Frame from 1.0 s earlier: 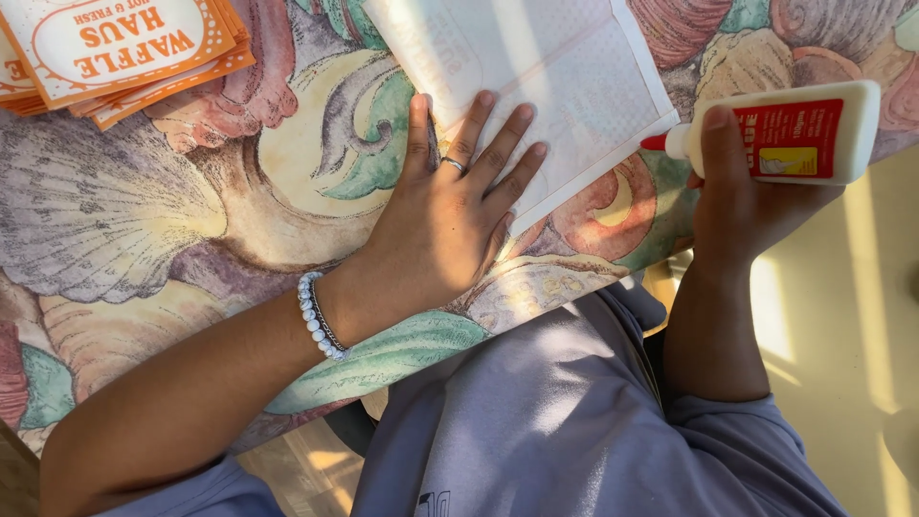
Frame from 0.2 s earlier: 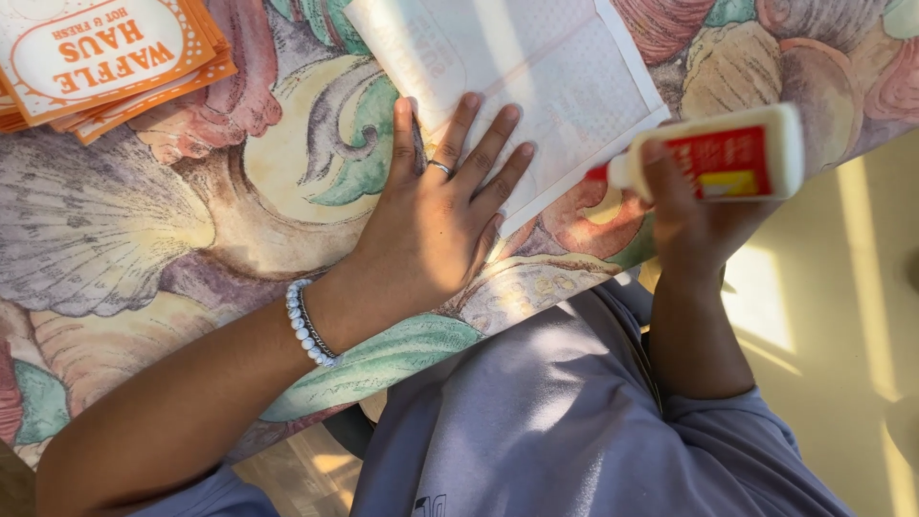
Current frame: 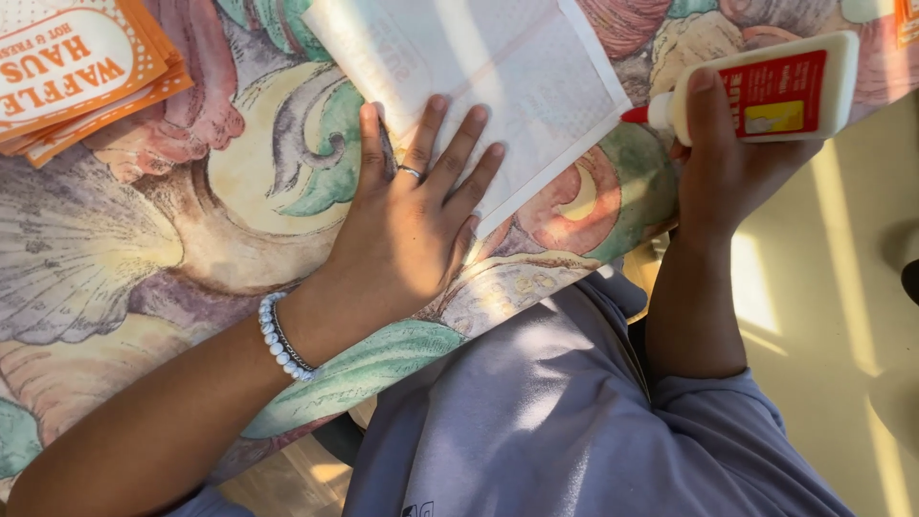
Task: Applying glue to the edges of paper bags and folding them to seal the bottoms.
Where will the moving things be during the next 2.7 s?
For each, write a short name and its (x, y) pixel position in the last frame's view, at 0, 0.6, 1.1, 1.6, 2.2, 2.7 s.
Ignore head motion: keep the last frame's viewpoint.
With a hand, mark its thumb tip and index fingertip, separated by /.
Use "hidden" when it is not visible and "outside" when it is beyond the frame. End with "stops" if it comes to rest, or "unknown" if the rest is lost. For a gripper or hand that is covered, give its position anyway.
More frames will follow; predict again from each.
white glue bottle with red cap: (754, 93) (751, 90) (775, 36) (790, 54) stops
white and orange waffle paper bag: (471, 69) (475, 70) (518, 118) (522, 122) (518, 174) (513, 266)
left hand: (477, 217)/(502, 144) (479, 214)/(503, 144) (488, 234)/(520, 186) (458, 169)/(373, 27) (302, 5)/outside (514, 180)/(483, 207)
right hand: (701, 80)/(772, 89) (708, 72)/(776, 62) (759, 6)/(754, 52) (567, 80)/outside (592, 104)/(612, 51) (560, 176)/(548, 163)

